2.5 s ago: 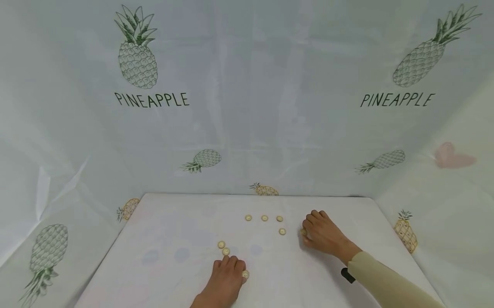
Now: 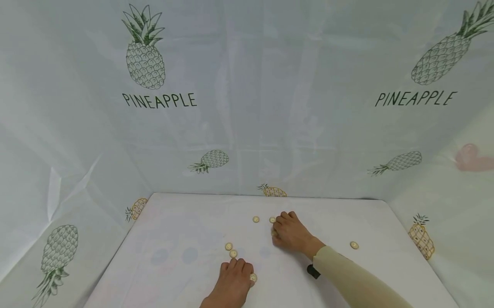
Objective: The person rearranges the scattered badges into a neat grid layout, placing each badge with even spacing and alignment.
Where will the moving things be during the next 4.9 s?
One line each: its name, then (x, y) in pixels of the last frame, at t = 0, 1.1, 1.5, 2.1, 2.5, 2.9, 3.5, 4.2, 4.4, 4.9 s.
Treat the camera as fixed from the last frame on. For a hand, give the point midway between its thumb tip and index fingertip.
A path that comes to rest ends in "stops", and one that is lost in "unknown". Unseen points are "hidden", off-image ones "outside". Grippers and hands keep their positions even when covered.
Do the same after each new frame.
round cream badge: (354, 245) hidden hidden (354, 245) (351, 244) (349, 242) (348, 241) (330, 236) (322, 233) (293, 231)
right hand: (278, 237) (321, 238) (359, 243) (361, 248) (358, 247) (356, 245) (354, 246) (336, 239) (327, 236) (298, 233)

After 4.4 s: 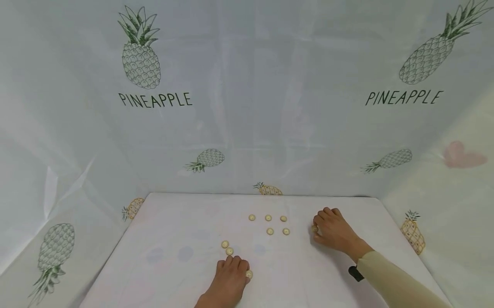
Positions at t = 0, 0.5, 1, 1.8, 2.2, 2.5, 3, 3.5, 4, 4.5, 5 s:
round cream badge: (316, 229) (288, 228) (265, 229) (253, 230) (253, 231) (253, 231) (253, 230) (253, 231) hidden hidden hidden
right hand: (321, 232) (293, 230) (270, 232) (258, 234) (257, 234) (257, 234) (257, 234) (257, 235) (245, 232) (227, 245) (231, 241)

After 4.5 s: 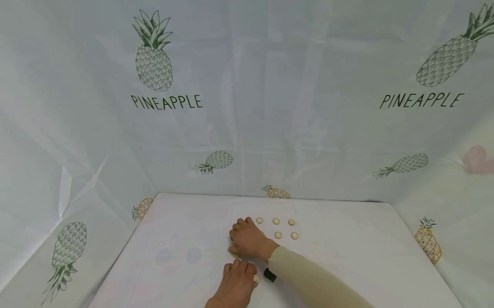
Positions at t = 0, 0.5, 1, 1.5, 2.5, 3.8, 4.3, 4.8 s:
round cream badge: (234, 244) (236, 241) (237, 240) (252, 239) (298, 244) (298, 249) stops
right hand: (235, 247) (239, 244) (241, 242) (258, 241) (302, 246) (303, 256) stops

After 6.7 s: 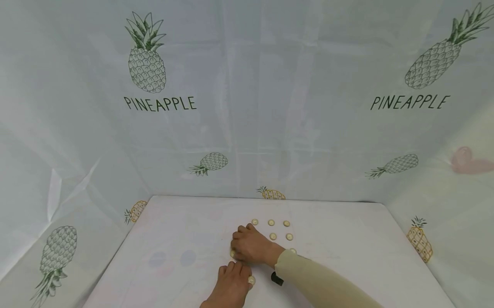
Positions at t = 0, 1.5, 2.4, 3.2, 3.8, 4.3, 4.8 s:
round cream badge: (233, 253) (242, 243) (279, 246) (275, 250) stops
round cream badge: (252, 280) (252, 279) (251, 278) (252, 279) (253, 279) (252, 280) (250, 258)
left hand: (251, 290) (252, 289) (252, 288) (252, 288) (252, 288) (252, 287) (249, 263)
right hand: (235, 256) (246, 246) (283, 250) (278, 256) stops

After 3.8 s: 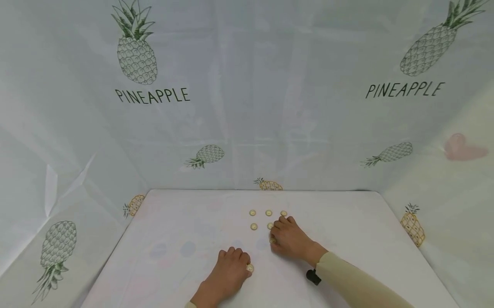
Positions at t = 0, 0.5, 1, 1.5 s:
round cream badge: (250, 268) (250, 269) (247, 248) (253, 241)
left hand: (250, 276) (250, 275) (247, 253) (253, 245)

